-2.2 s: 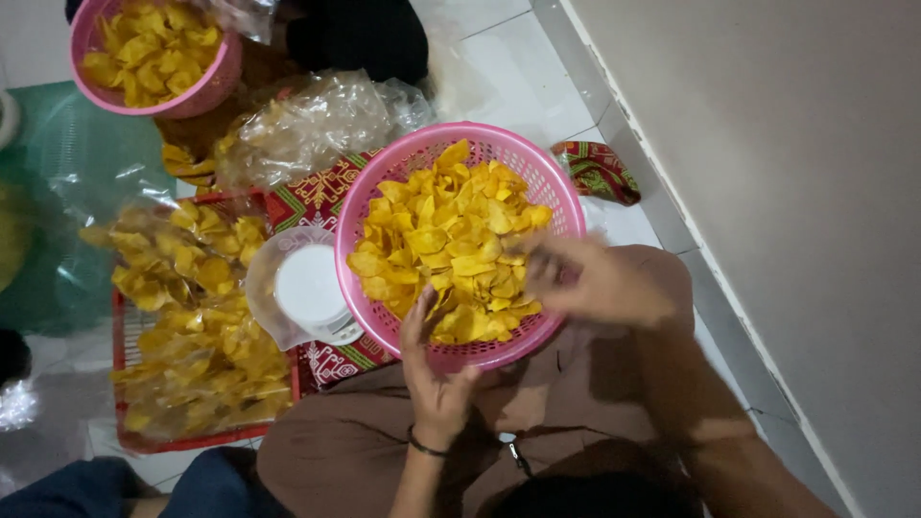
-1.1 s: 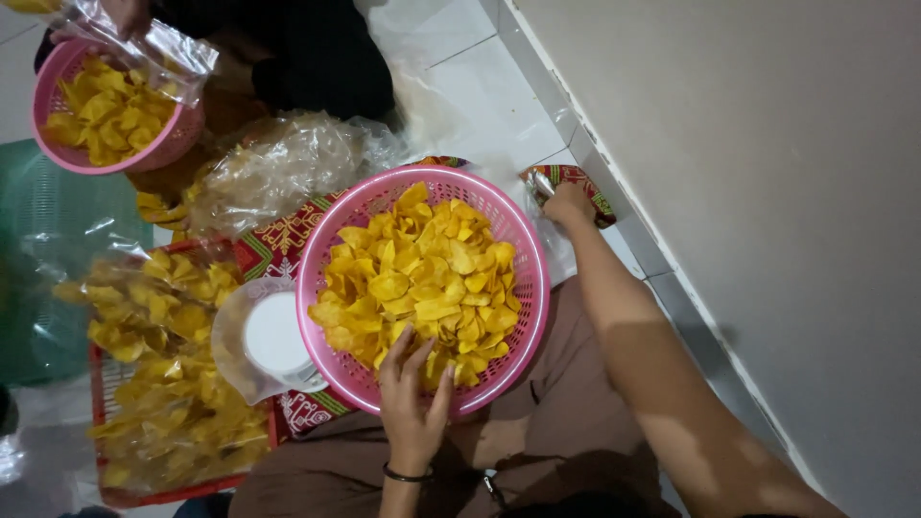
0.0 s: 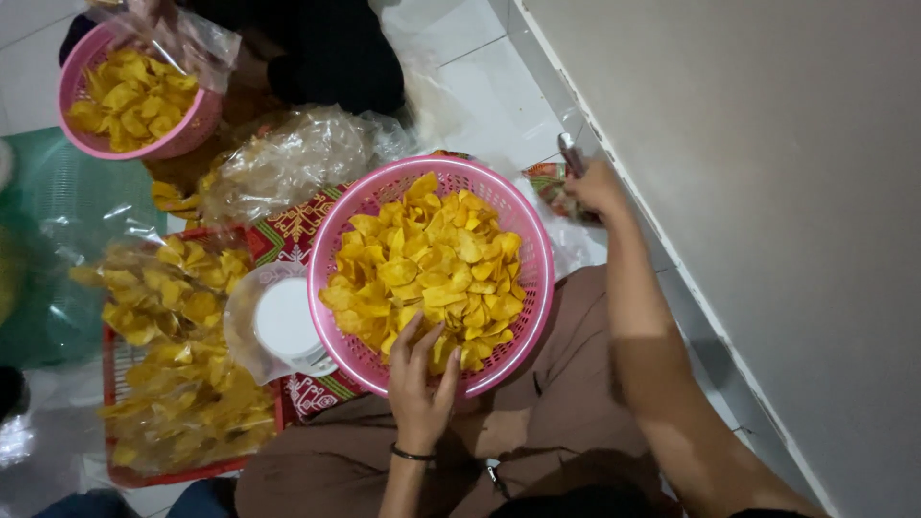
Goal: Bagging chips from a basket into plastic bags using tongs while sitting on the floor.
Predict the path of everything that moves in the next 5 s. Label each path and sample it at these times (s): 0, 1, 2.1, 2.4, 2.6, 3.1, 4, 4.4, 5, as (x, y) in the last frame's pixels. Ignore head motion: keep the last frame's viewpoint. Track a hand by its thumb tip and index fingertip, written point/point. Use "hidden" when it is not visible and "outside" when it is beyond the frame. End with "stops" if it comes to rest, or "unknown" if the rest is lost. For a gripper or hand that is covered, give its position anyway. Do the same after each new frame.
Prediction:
metal tongs: (574, 163) (547, 380) (527, 355) (510, 358) (508, 352) (503, 340) (492, 350) (495, 342) (455, 360)
small clear plastic bag: (564, 201) (489, 391) (405, 332) (416, 325) (439, 320) (431, 323) (436, 324) (440, 328) (429, 364)
left hand: (457, 354)/(440, 326) (345, 337)/(416, 295) (398, 333)/(393, 293) (443, 347)/(418, 305) (479, 364)/(444, 313) (446, 348)/(425, 305) (467, 372)/(423, 323) (498, 392)/(453, 330) (461, 384)/(459, 366)
right hand: (572, 184)/(571, 185) (521, 378)/(509, 373) (534, 380)/(522, 357) (510, 387)/(531, 374) (513, 385)/(521, 324) (517, 388)/(497, 326) (501, 395)/(485, 345) (501, 375)/(503, 323) (484, 405)/(482, 357)

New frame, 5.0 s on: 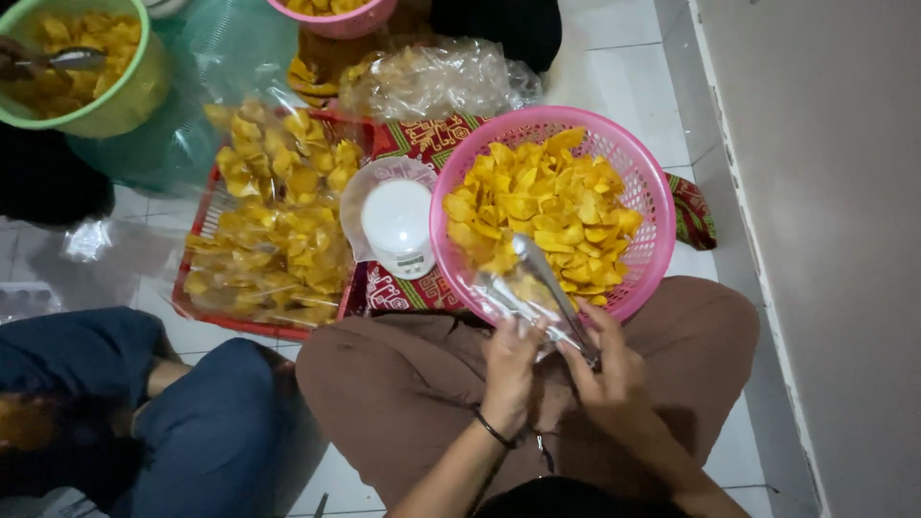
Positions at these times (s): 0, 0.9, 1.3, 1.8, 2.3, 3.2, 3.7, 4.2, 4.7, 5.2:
metal tongs: (554, 298) (523, 344) (553, 307) (562, 203) (532, 153) (530, 181) (542, 177) (598, 191) (615, 166) (617, 149)
small clear plastic bag: (515, 298) (485, 322) (496, 303) (452, 221) (444, 166) (445, 178) (448, 191) stops
left hand: (542, 326)/(541, 311) (534, 331)/(538, 319) (537, 333)/(531, 307) (517, 237)/(524, 229) (500, 181)/(504, 183) (465, 168)/(482, 152) (462, 171)/(464, 176) (431, 165)/(439, 166) (420, 166)/(433, 162) (425, 164)/(437, 158)
right hand: (565, 349)/(585, 303) (546, 395)/(558, 381) (577, 364)/(595, 350) (584, 284)/(597, 203) (543, 212)/(535, 179) (559, 217)/(549, 209) (579, 205)/(562, 143) (583, 205)/(578, 160) (599, 197)/(603, 150) (595, 159)/(605, 142)

